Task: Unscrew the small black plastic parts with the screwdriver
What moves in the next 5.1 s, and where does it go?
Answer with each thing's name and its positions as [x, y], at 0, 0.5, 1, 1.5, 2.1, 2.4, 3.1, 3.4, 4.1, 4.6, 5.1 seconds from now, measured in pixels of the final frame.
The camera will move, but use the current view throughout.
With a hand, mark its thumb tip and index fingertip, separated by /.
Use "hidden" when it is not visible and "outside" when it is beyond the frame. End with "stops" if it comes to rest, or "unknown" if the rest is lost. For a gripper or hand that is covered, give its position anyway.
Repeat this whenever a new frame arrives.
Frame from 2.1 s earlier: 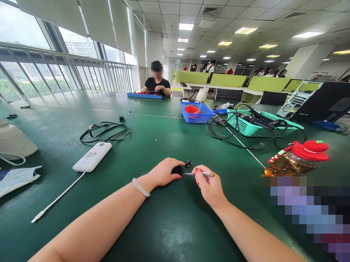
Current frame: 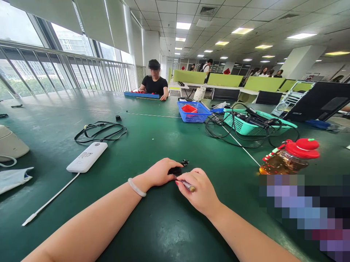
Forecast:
small silver screwdriver: [186, 184] [193, 173] [199, 171] [196, 173] [198, 172] [196, 172] [202, 170] [198, 164] [201, 166] [199, 170] [201, 168]
left hand: [176, 177]/[184, 167] [179, 177]/[184, 165] [175, 175]/[184, 161] [176, 176]/[184, 161] [176, 176]/[185, 160] [176, 176]/[185, 159] [174, 166]/[184, 157] [167, 163]/[173, 161] [176, 170]/[181, 164] [179, 175]/[183, 161] [181, 177]/[182, 166]
right hand: [179, 180]/[178, 183] [186, 168]/[187, 178] [195, 166]/[192, 170] [192, 167]/[190, 173] [192, 167]/[191, 172] [190, 168]/[189, 172] [198, 166]/[195, 167] [195, 162]/[193, 163] [198, 161]/[195, 166] [195, 163]/[192, 172] [198, 161]/[195, 167]

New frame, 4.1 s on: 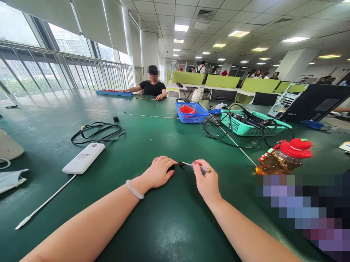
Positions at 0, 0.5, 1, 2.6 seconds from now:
black plastic housing: [171, 170] [171, 171] [172, 172] [95, 196]
left hand: [174, 171]/[179, 164] [176, 176]/[181, 162] [179, 177]/[180, 166] [103, 201]/[107, 189]

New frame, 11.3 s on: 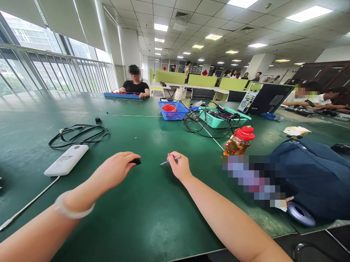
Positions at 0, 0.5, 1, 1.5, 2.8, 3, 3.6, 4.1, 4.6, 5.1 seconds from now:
small silver screwdriver: [170, 160] [174, 158] [166, 164] [167, 164] [161, 173] [161, 173] [160, 175] stops
black plastic housing: [136, 162] [158, 158] stops
left hand: [134, 163]/[139, 159] [157, 159]/[162, 154] [156, 160]/[159, 150] [156, 160]/[160, 153] stops
right hand: [169, 154]/[169, 163] [172, 153]/[169, 160] [162, 163]/[161, 166] [163, 162]/[161, 165] [156, 172]/[157, 174] [156, 171]/[158, 174] [155, 173]/[158, 175] stops

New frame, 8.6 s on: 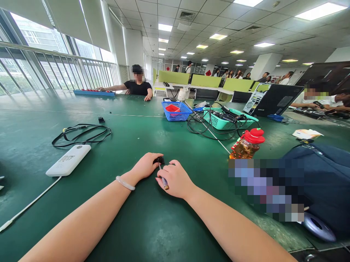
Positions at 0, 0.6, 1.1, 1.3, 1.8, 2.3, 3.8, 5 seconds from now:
small silver screwdriver: [164, 179] [164, 179] [163, 179] [163, 179] [163, 179] [164, 179] [169, 172] [169, 171]
right hand: [158, 178]/[160, 179] [158, 178]/[160, 179] [158, 178]/[160, 179] [158, 177]/[160, 179] [158, 178]/[160, 179] [158, 178]/[160, 179] [163, 169]/[162, 174] [163, 169]/[163, 174]

